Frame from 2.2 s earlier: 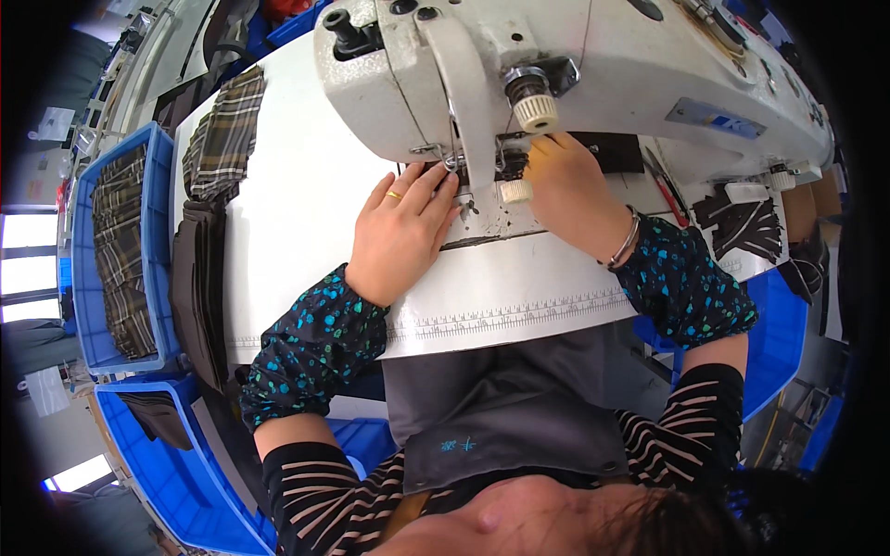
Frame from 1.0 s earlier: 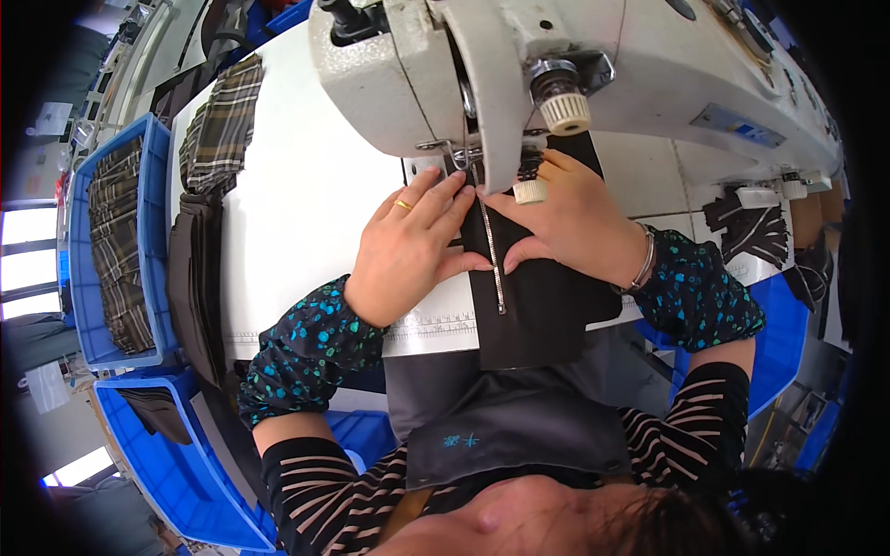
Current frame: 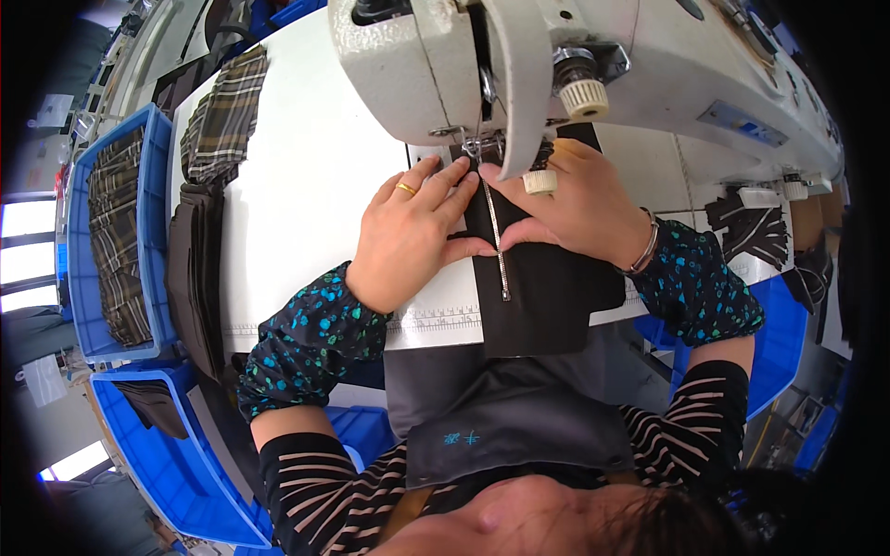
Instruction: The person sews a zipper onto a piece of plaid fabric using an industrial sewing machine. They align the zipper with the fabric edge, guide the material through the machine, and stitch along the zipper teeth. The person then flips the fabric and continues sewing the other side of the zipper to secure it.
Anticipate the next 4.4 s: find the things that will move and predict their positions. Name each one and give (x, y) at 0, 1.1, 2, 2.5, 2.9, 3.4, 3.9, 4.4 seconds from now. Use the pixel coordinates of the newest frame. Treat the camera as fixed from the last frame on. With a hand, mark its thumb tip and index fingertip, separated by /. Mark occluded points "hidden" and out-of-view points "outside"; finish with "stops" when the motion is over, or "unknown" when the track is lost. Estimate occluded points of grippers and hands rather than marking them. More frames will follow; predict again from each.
dark fabric panel with zipper: (540, 253) (543, 223) (545, 224) (543, 224) (540, 230) (539, 225) (535, 229) (526, 204)
left hand: (482, 249)/(471, 174) (485, 307)/(488, 291) (502, 320)/(498, 316) (499, 319)/(495, 318) (481, 336)/(485, 311) (462, 301)/(463, 282) (477, 301)/(477, 230) (470, 246)/(466, 178)
right hand: (511, 247)/(524, 191) (548, 304)/(520, 281) (653, 197)/(634, 172) (589, 300)/(570, 286) (591, 329)/(595, 325) (505, 335)/(494, 297) (509, 311)/(497, 234) (499, 259)/(487, 182)

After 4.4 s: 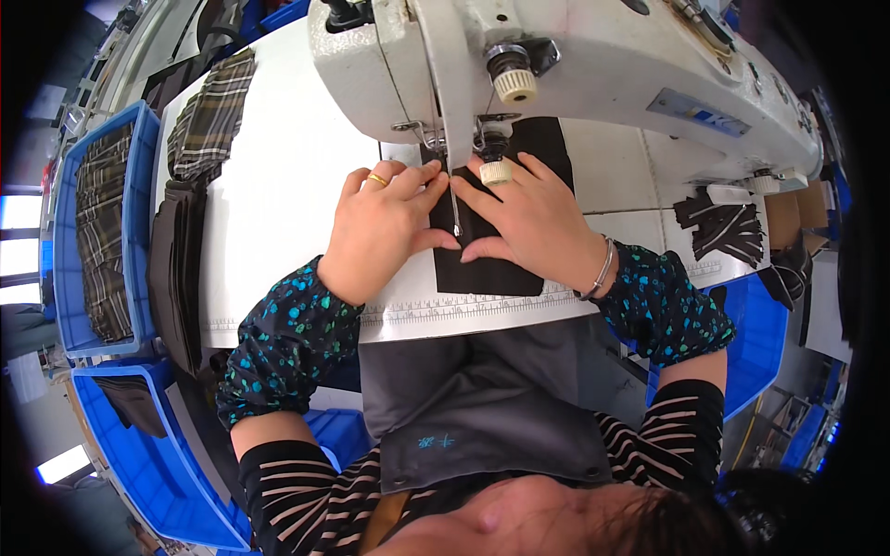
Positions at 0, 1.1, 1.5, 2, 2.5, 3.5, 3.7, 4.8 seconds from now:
dark fabric panel with zipper: (498, 206) (494, 161) (488, 153) (488, 151) (490, 154) (489, 147) (490, 148) (494, 170)
left hand: (443, 246)/(440, 181) (449, 228)/(445, 180) (453, 215)/(445, 172) (453, 227)/(443, 184) (452, 223)/(448, 181) (451, 205)/(443, 169) stops
right hand: (471, 259)/(460, 184) (474, 245)/(467, 189) (474, 230)/(468, 182) (485, 203)/(471, 175) (476, 212)/(468, 183) (474, 193)/(471, 175) (474, 195)/(468, 174) (776, 180)/(784, 174)

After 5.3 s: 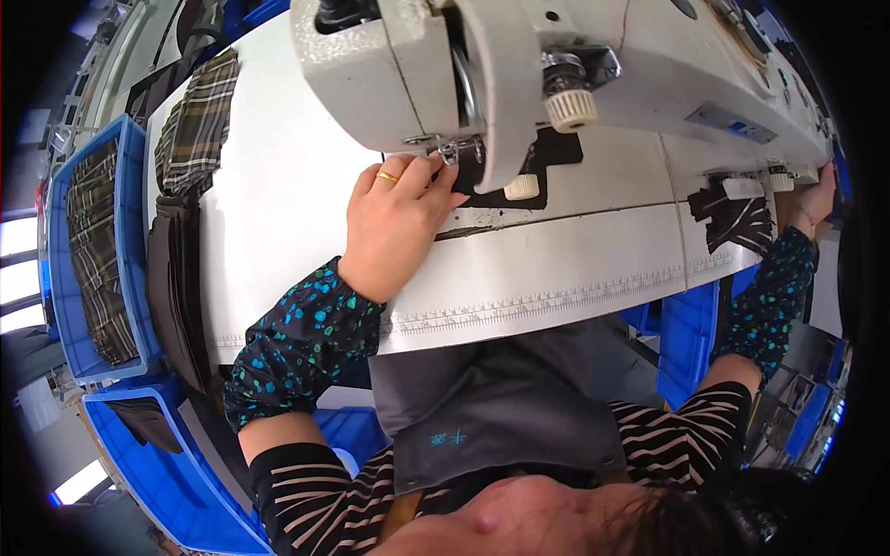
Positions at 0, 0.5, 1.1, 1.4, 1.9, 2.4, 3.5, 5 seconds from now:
dark fabric panel with zipper: (508, 164) (509, 160) (522, 184) (525, 197) (521, 199) (520, 195) (526, 186) (522, 193)
left hand: (455, 202)/(449, 170) (448, 197)/(441, 178) (482, 267)/(475, 220) (445, 245)/(446, 214) (458, 224)/(450, 180) (453, 214)/(443, 175) (444, 208)/(435, 165) (448, 206)/(440, 167)
right hand: (827, 160)/(822, 152) (826, 173)/(828, 161) (575, 204)/(575, 180) (482, 230)/(477, 187) (487, 228)/(465, 180) (473, 225)/(490, 195) (465, 216)/(463, 167) (601, 197)/(630, 196)

